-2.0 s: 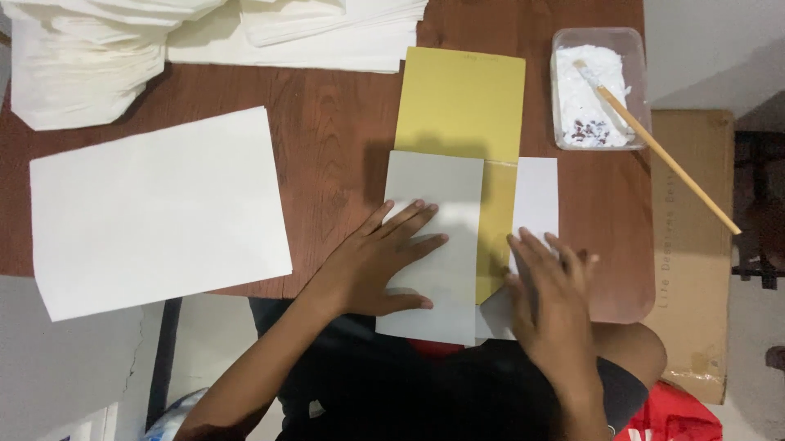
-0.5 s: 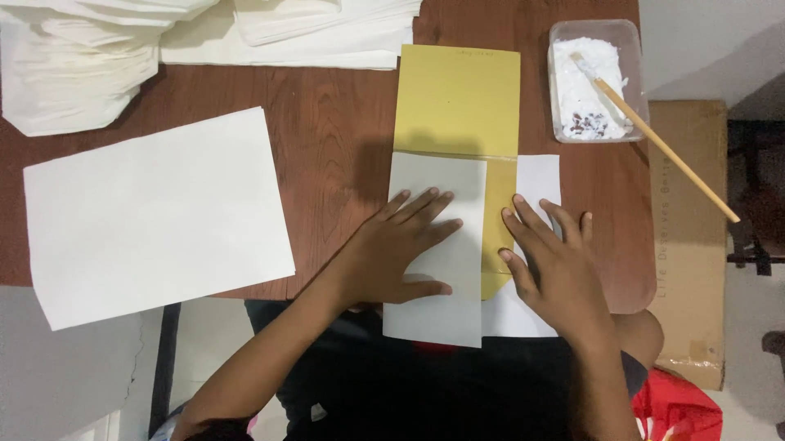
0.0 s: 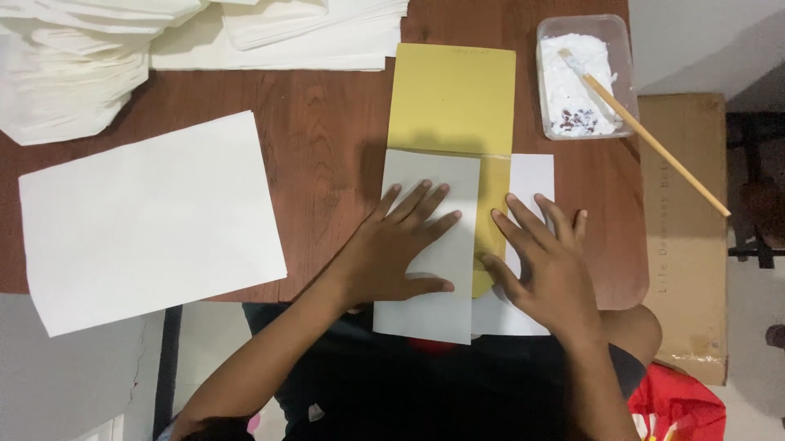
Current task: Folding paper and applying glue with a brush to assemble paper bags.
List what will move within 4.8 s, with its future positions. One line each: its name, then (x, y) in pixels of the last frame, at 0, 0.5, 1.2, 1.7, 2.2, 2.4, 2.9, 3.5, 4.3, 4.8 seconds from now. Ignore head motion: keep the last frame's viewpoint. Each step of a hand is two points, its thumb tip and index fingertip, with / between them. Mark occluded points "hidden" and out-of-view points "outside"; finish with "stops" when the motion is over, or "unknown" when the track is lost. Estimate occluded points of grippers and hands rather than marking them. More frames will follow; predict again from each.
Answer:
white paper sheet: (456, 246) (457, 250) (456, 245) (381, 244) (377, 249) (376, 248) (376, 248) (392, 239) (468, 243) (466, 248)
left hand: (453, 291)/(457, 216) (456, 287)/(460, 208) (429, 344)/(435, 288) (323, 322)/(325, 329) (322, 315)/(324, 331) (320, 316)/(317, 345) (320, 314)/(309, 350) (397, 327)/(380, 332) (468, 332)/(461, 306) (412, 238)/(431, 180)
right hand: (488, 257)/(493, 216) (492, 262)/(490, 221) (490, 300)/(490, 284) (485, 299)/(489, 262) (477, 304)/(483, 275) (482, 298)/(482, 275) (484, 298)/(483, 274) (484, 298)/(483, 274) (490, 299)/(483, 269) (488, 309)/(482, 273)

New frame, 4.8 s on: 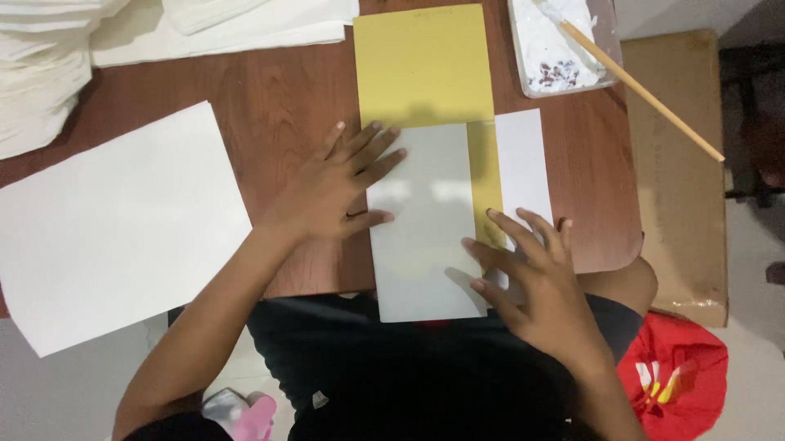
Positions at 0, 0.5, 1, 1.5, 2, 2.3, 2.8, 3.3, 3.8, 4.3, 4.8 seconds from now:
white paper sheet: (448, 220) (443, 216) (442, 207) (444, 206) (449, 198) (449, 196) (446, 199) (443, 208) (442, 206) (424, 208) (422, 208)
yellow cardboard template: (427, 110) (426, 105) (423, 93) stops
left hand: (392, 216)/(404, 152) (394, 221)/(401, 147) (391, 209)/(396, 140) (395, 217)/(399, 139) (390, 206)/(398, 132) (393, 209)/(398, 131) (420, 183)/(410, 125) (419, 188)/(397, 140) (419, 188)/(411, 128) (420, 186)/(420, 116) (420, 189)/(422, 121)
right hand: (475, 281)/(466, 245) (409, 250)/(398, 182) (418, 324)/(374, 233) (434, 354)/(377, 277) (415, 333)/(370, 252) (424, 376)/(377, 282) (598, 283)/(586, 282) (541, 268)/(560, 284) (534, 268)/(540, 255) (484, 274)/(479, 262) (460, 280)/(454, 270)

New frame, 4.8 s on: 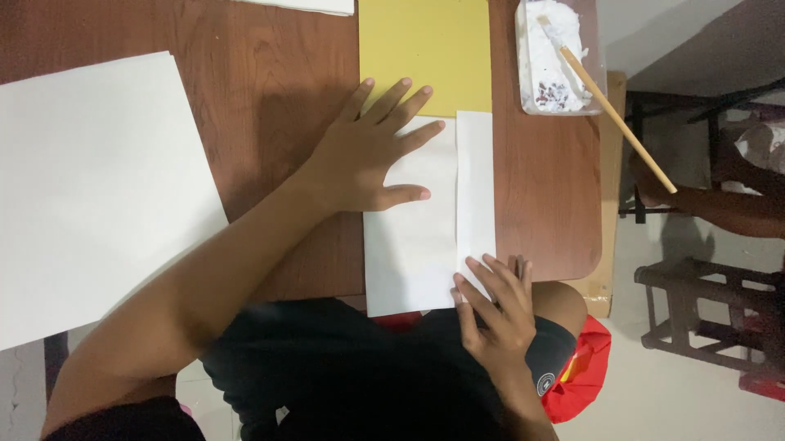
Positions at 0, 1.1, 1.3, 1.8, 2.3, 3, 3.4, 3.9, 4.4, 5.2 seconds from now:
left hand: (428, 194)/(440, 125) (442, 179)/(447, 112) (442, 178)/(448, 112) (443, 177)/(447, 118) (436, 162)/(445, 116) (436, 161)/(450, 120) (435, 159)/(455, 114) stops
right hand: (460, 287)/(458, 278) (522, 277)/(531, 249) (523, 276)/(533, 248) (478, 286)/(483, 250) (473, 292)/(466, 256) (446, 333)/(457, 275) (510, 218)/(502, 176) (461, 221)/(461, 166) (458, 223)/(456, 166) (422, 356)/(452, 268)

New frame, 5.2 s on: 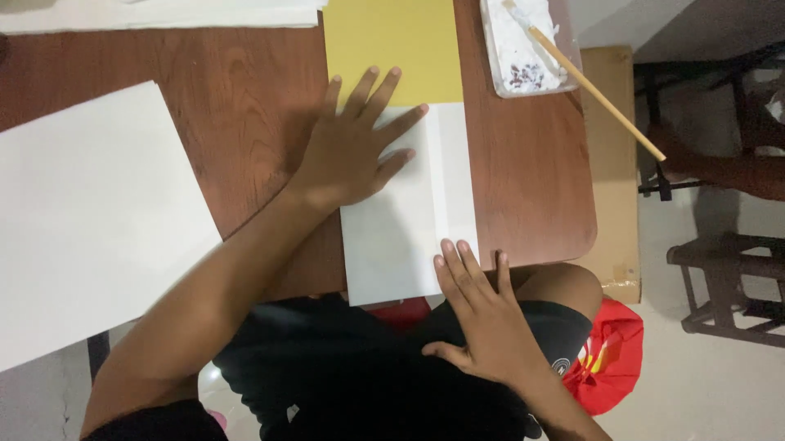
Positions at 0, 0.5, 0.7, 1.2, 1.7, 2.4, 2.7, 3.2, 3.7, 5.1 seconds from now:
left hand: (412, 151)/(422, 107) (407, 145)/(400, 126) (397, 148)/(398, 123) (403, 159)/(404, 119) (401, 153)/(404, 118) (403, 152)/(407, 115) (405, 150)/(407, 113) (421, 173)/(410, 112) (421, 173)/(434, 113) (424, 173)/(432, 113)
right hand: (416, 349)/(435, 258) (448, 294)/(475, 253) (485, 275)/(490, 256) (499, 269)/(496, 260) (500, 271)/(493, 276) (485, 279)/(475, 256) (474, 277)/(461, 257) (462, 283)/(456, 259) (455, 293)/(453, 280) (441, 306)/(436, 212)

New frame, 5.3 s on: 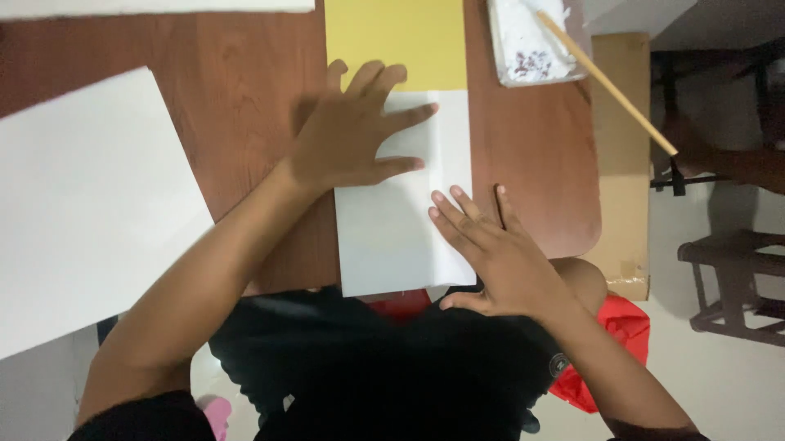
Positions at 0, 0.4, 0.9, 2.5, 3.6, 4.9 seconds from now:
white paper sheet: (404, 194) (404, 198) (403, 197) (466, 232) (423, 156) (415, 175)
yellow cardboard template: (410, 70) (410, 70) (410, 70) (471, 70) (356, 49) (406, 45)
left hand: (424, 162)/(430, 106) (473, 109)/(480, 57) (454, 98)/(466, 50) (570, 115)/(595, 23) (442, 52)/(440, 49) (396, 126)/(415, 82)
right hand: (434, 308)/(431, 211) (432, 308)/(433, 216) (434, 213)/(454, 129) (496, 348)/(505, 273) (477, 214)/(467, 183) (463, 219)/(455, 199)

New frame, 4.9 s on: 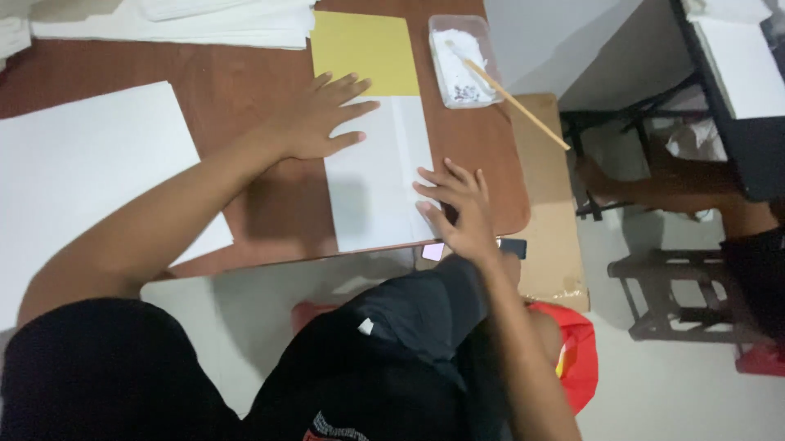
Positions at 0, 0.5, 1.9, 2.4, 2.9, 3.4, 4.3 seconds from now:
white paper sheet: (380, 173) (378, 165) (380, 159) (383, 169) (379, 168) (377, 166) (375, 158)
wooden glue brush: (507, 96) (507, 96) (507, 96) (507, 96) (554, 47) (551, 52) (469, 134)
left hand: (363, 136)/(377, 105) (370, 150)/(382, 96) (358, 155)/(374, 101) (357, 154)/(374, 100) (361, 150)/(375, 101) (364, 149)/(377, 100) (370, 142)/(375, 93)
right hand: (420, 202)/(413, 188) (395, 196)/(409, 177) (430, 194)/(431, 161) (491, 131)/(485, 148) (582, 75)/(570, 75) (586, 80)/(572, 82) (486, 145)/(476, 154)

